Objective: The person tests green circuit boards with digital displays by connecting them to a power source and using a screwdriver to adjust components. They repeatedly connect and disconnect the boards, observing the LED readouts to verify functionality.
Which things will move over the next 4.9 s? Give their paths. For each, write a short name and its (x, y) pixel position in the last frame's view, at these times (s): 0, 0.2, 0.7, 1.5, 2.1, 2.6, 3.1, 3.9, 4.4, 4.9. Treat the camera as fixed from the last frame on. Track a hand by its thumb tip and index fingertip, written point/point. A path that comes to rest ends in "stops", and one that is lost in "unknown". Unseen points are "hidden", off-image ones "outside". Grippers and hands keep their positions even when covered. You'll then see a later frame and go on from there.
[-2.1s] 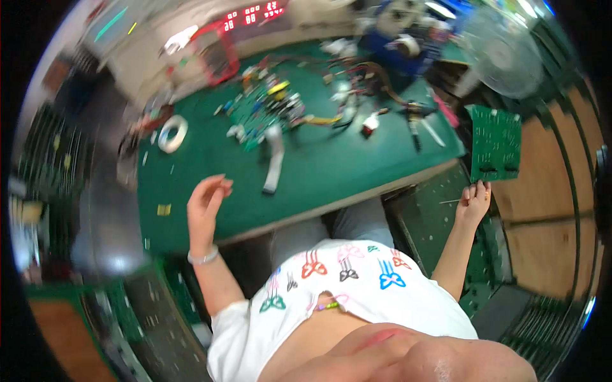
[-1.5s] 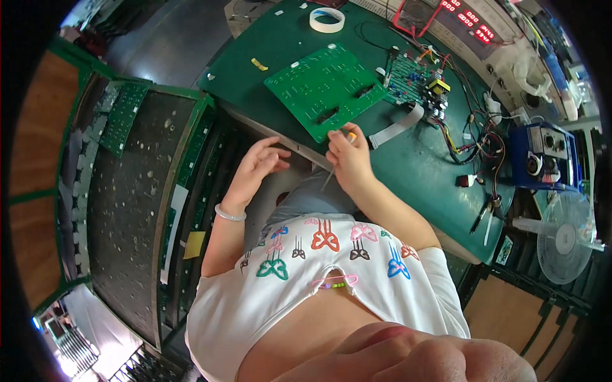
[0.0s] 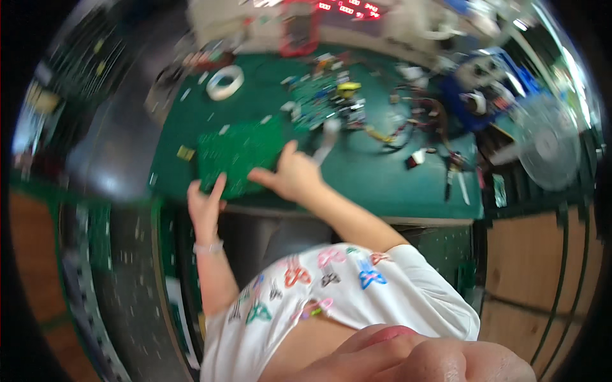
green circuit board with digital displays: (241, 158) (236, 152) (243, 158) (245, 154) (252, 153) (255, 145) (254, 147) (263, 162) (264, 167) (271, 163)
small orange-handled screwdriver: hidden hidden hidden (316, 157) (297, 157) (300, 159) (297, 161) (298, 151) (413, 167) (378, 165)
gray ribbon cable: (327, 143) (327, 143) (330, 134) (327, 129) (317, 127) (322, 124) (319, 124) (325, 128) (325, 137) (325, 137)
left hand: (223, 176)/(215, 180) (220, 175)/(207, 184) (225, 184)/(210, 179) (244, 186)/(212, 162) (262, 182)/(226, 149) (269, 173)/(232, 141) (268, 178)/(231, 146) (258, 129)/(235, 108) (255, 132)/(242, 121) (279, 217)/(262, 185)
right hand: (252, 176)/(293, 151) (246, 177)/(289, 151) (286, 168)/(310, 160) (305, 163)/(300, 156) (296, 156)/(286, 149) (295, 158)/(289, 152) (297, 160)/(294, 156) (293, 167)/(291, 145) (408, 162)/(411, 158) (409, 159)/(417, 148)

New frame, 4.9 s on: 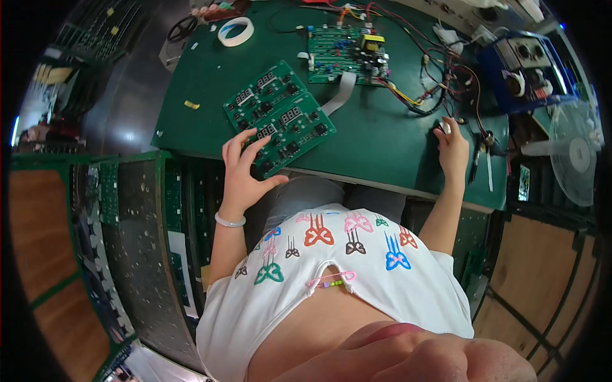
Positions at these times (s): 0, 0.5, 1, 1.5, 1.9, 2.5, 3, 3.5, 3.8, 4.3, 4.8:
green circuit board with digital displays: (278, 117) (273, 109) stops
small orange-handled screwdriver: (399, 129) (346, 122) (327, 126) (324, 128) (323, 128) (325, 129) (328, 129) (337, 127) stops
left hand: (285, 174)/(268, 139) (271, 160)/(258, 142) (267, 158)/(259, 151) (261, 151)/(257, 147) (263, 152)/(258, 145) stops
right hand: (435, 128)/(445, 117) (332, 125)/(335, 113) (311, 127)/(315, 120) (310, 126)/(311, 119) (310, 126)/(311, 118) (311, 125)/(319, 122) (315, 125)/(316, 119) stops

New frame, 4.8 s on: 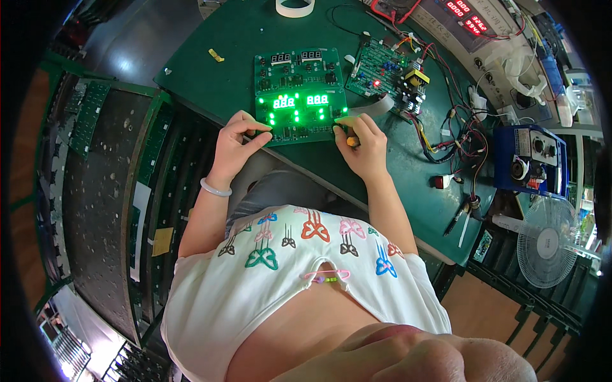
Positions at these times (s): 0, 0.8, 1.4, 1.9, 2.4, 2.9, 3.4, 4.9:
small orange-handled screwdriver: (352, 141) (352, 142) (353, 142) (353, 142) (352, 140) (352, 138) (351, 135) (393, 105)
right hand: (338, 129)/(342, 124) (340, 128)/(341, 122) (339, 130)/(342, 123) (341, 129)/(337, 119) (340, 128)/(339, 121) (337, 125)/(343, 125) (336, 120)/(349, 129) (381, 88)/(390, 87)

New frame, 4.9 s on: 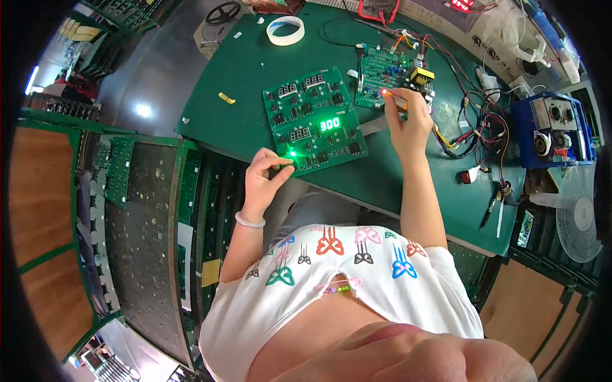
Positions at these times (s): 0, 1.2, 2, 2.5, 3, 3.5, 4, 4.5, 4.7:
small orange-handled screwdriver: (402, 112) (410, 116) (380, 150) (366, 165) (389, 163) (385, 164) (430, 185) hidden hidden
left hand: (293, 171)/(291, 162) (294, 169)/(292, 159) (299, 176)/(283, 149) (299, 175)/(280, 148) (299, 179)/(290, 144) (305, 178)/(304, 145) (296, 175)/(277, 142) (265, 152)/(253, 133) (270, 150)/(257, 132)
right hand: (387, 97)/(395, 95) (405, 107)/(415, 108) (352, 162)/(353, 143) (355, 163)/(351, 143) (350, 165)/(338, 153) (347, 169)/(334, 158) (424, 164)/(423, 155) (521, 134)/(530, 128) (527, 124)/(535, 116)

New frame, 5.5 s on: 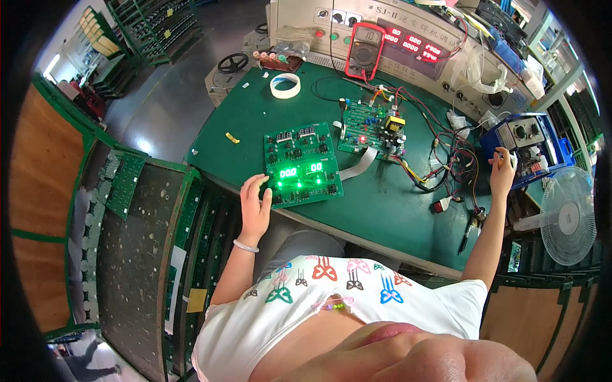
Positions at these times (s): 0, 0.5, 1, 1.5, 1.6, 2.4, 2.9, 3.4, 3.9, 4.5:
right hand: (496, 152)/(498, 148) (497, 152)/(499, 149) (526, 125)/(533, 135) (521, 125)/(527, 121) (523, 123)/(528, 123) (522, 122)/(528, 122) (536, 118)/(544, 123) (541, 119)/(539, 116) (539, 123)/(540, 122) (538, 118)/(544, 120)

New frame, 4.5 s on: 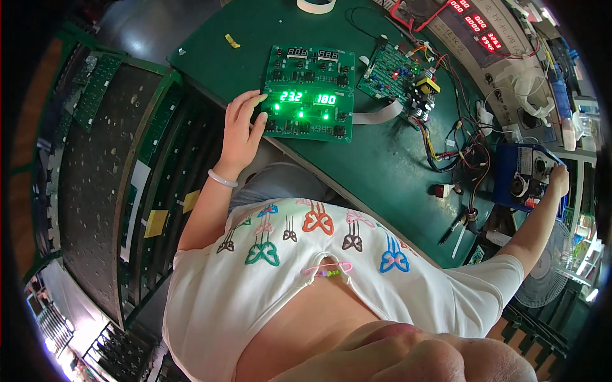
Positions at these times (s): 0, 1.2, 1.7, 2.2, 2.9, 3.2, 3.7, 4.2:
small orange-handled screwdriver: hidden (383, 154) (355, 122) (353, 125) (353, 124) (360, 131) hidden hidden
left hand: (264, 115)/(263, 96) (265, 119)/(269, 96) (259, 119)/(267, 99) (259, 117)/(266, 98) (258, 116)/(262, 94) (258, 114)/(263, 94) (314, 128)/(324, 94) (317, 136)/(335, 96)
right hand: (556, 162)/(560, 169) (365, 154)/(368, 132) (338, 118)/(348, 114) (338, 120)/(345, 116) (337, 122)/(344, 111) (347, 127)/(352, 119) (441, 182)/(447, 174) (446, 181)/(453, 182)

